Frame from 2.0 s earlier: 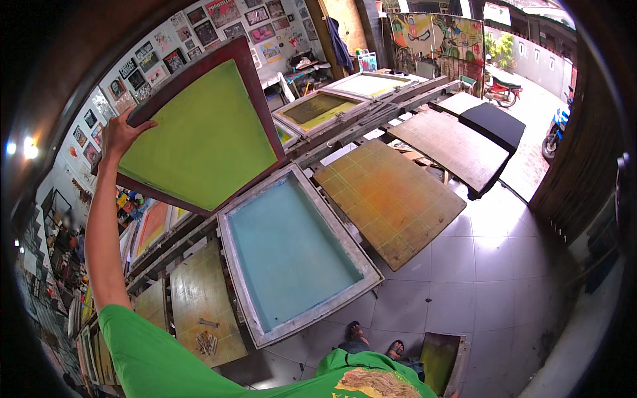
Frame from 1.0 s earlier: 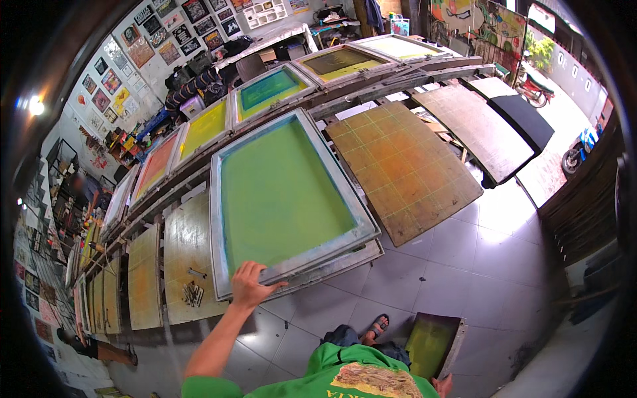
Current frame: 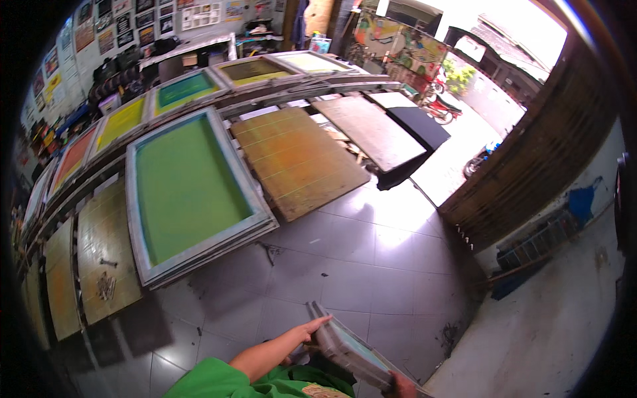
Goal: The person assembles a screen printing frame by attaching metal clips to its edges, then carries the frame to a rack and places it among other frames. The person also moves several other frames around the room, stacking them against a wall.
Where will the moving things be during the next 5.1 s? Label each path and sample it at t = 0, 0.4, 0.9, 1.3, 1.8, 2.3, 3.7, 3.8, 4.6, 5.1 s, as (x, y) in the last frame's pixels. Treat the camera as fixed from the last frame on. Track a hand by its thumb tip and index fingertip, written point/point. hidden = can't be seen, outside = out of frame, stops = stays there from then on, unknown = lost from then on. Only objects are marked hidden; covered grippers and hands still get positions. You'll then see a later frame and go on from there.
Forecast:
blue screen frames with yellow letters: (356, 353) (405, 327) (502, 198) (415, 105) (339, 93) (332, 103) (277, 186) (277, 186) hidden hidden
left hand: (334, 315)/(335, 331) (378, 310)/(375, 315) (452, 215)/(436, 204) (340, 147)/(319, 139) (278, 144)/(266, 146) (276, 151)/(268, 157) outside outside outside unknown
right hand: (386, 387)/(393, 374) (405, 377)/(409, 365) (449, 311)/(455, 302) (414, 203)/(414, 196) (364, 163)/(356, 155) (357, 178)/(347, 165) (311, 341)/(289, 337) (308, 335)/(293, 332) outside outside

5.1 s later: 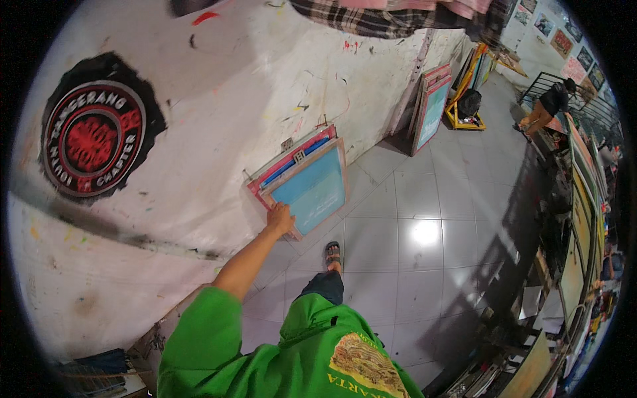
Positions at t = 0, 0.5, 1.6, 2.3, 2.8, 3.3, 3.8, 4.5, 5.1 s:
light blue screen with wooden frame: (311, 191) (311, 191) (352, 231) (346, 218) (328, 192) (326, 185) (328, 169) stops
left hand: (293, 219)/(287, 206) (314, 196)/(295, 176) (355, 259)/(352, 250) (338, 237)/(332, 229) (298, 190)/(292, 183) (288, 180)/(283, 175) (306, 197)/(293, 194) (399, 189)/(388, 187) (423, 131)/(417, 131)
right hand: (387, 358)/(387, 358) (407, 343)/(407, 344) (454, 325)/(455, 324) (443, 320)/(442, 316) (408, 311)/(409, 310) (394, 327)/(395, 330) (391, 322)/(394, 324) (467, 274)/(464, 277) (476, 242)/(474, 246)

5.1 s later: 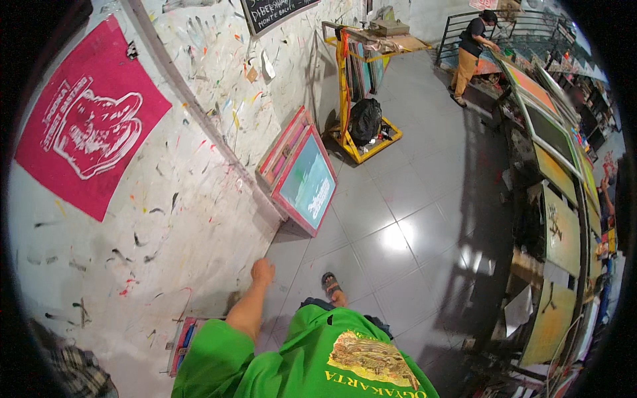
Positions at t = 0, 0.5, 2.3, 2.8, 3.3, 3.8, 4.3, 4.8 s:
pink-framed teal screen with white print: (308, 181) (308, 181) (301, 265) (286, 266) (282, 261) (270, 236) (259, 245) (245, 245)
left hand: (275, 265)/(270, 264) (288, 184)/(283, 180) (292, 264)/(285, 254) (300, 264)/(290, 264) (273, 273)/(259, 265) (249, 263)/(244, 257) (238, 258)/(236, 260) (228, 257)/(226, 258)
right hand: (390, 351)/(390, 352) (413, 299)/(415, 300) (328, 268)/(323, 260) (315, 282)/(308, 265) (340, 256)/(341, 251) (413, 229)/(418, 235) (364, 251)/(371, 256) (366, 280)/(372, 288)

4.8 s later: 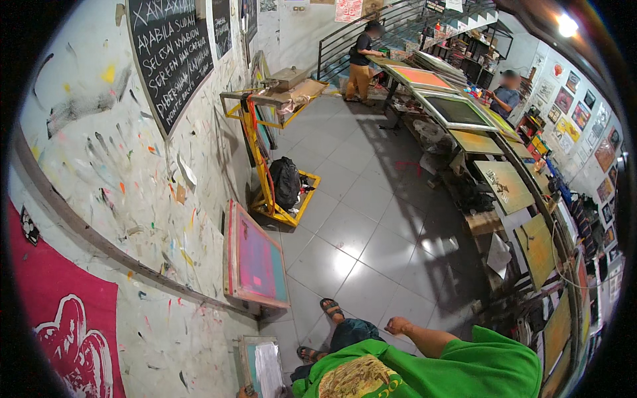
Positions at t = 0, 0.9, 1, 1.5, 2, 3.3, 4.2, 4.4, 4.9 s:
pink mesh screen with wooden frame: (259, 258) (259, 258) (259, 258) (259, 258) (259, 258) (291, 256) (300, 351) (290, 363) (268, 380)
left hand: (254, 386)/(249, 387) (245, 391)/(244, 395) (243, 392)/(241, 396) (239, 393)/outside (257, 359)/(245, 356) (293, 259)/(286, 256) (302, 371)/(295, 367) (294, 386)/(285, 382) outside
right hand: (384, 328)/(391, 330) (382, 338)/(388, 339) (381, 337)/(387, 339) (381, 338)/(387, 339) (386, 344)/(390, 346) (402, 265)/(404, 268) (388, 283)/(391, 286) (389, 290)/(390, 291) (418, 321)/(418, 323)

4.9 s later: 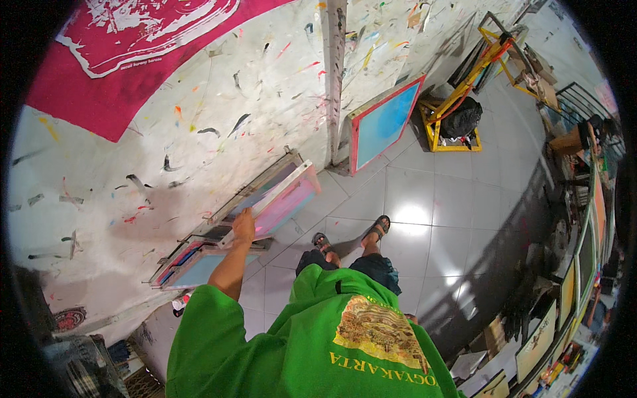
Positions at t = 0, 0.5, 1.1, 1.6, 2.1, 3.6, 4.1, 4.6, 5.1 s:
red-framed bright blue screen: (384, 125) (384, 125) (384, 125) (397, 126) (414, 175) (324, 323) (308, 326) (290, 295) (292, 233)
left hand: (253, 221)/(250, 211) (243, 202)/(237, 193) (363, 142)/(362, 125) (385, 131)/(378, 114) (408, 192)/(409, 179) (332, 341)/(324, 345) (291, 339)/(277, 338) (277, 311)/(270, 319) (269, 247)/(273, 250)
right hand: (401, 313)/(399, 314) (415, 290)/(413, 294) (418, 301)/(415, 299) (433, 308)/(429, 306) (469, 226)/(476, 215) (329, 341)/(317, 337) (446, 253)/(449, 255) (430, 271)/(431, 272) (452, 226)/(451, 228)

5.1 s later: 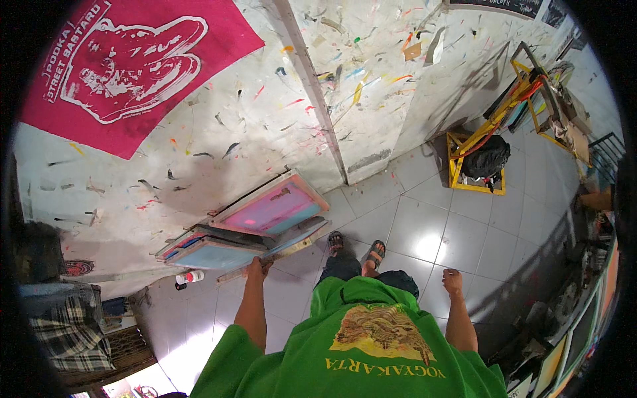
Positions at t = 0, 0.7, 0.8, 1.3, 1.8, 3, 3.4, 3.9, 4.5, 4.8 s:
red-framed bright blue screen: (284, 246) (275, 211) (275, 217) (275, 217) (275, 217) (275, 217) (275, 217) (275, 217) hidden hidden
left hand: (257, 255)/(260, 258) (247, 208)/(253, 213) (243, 205)/(251, 211) (293, 227)/(292, 233) (395, 247)/(389, 245) (538, 214)/(533, 211) (539, 196)/(533, 199) (544, 173)/(539, 177) (555, 109)/(551, 109) (551, 89)/(548, 86)
right hand: (442, 270)/(442, 272) (413, 312)/(409, 314) (408, 305)/(406, 308) (401, 315)/(399, 316) (417, 329)/(416, 335) (528, 291)/(523, 292) (556, 274)/(552, 276) (575, 217)/(572, 220) (576, 195)/(574, 197) (584, 183)/(582, 181)

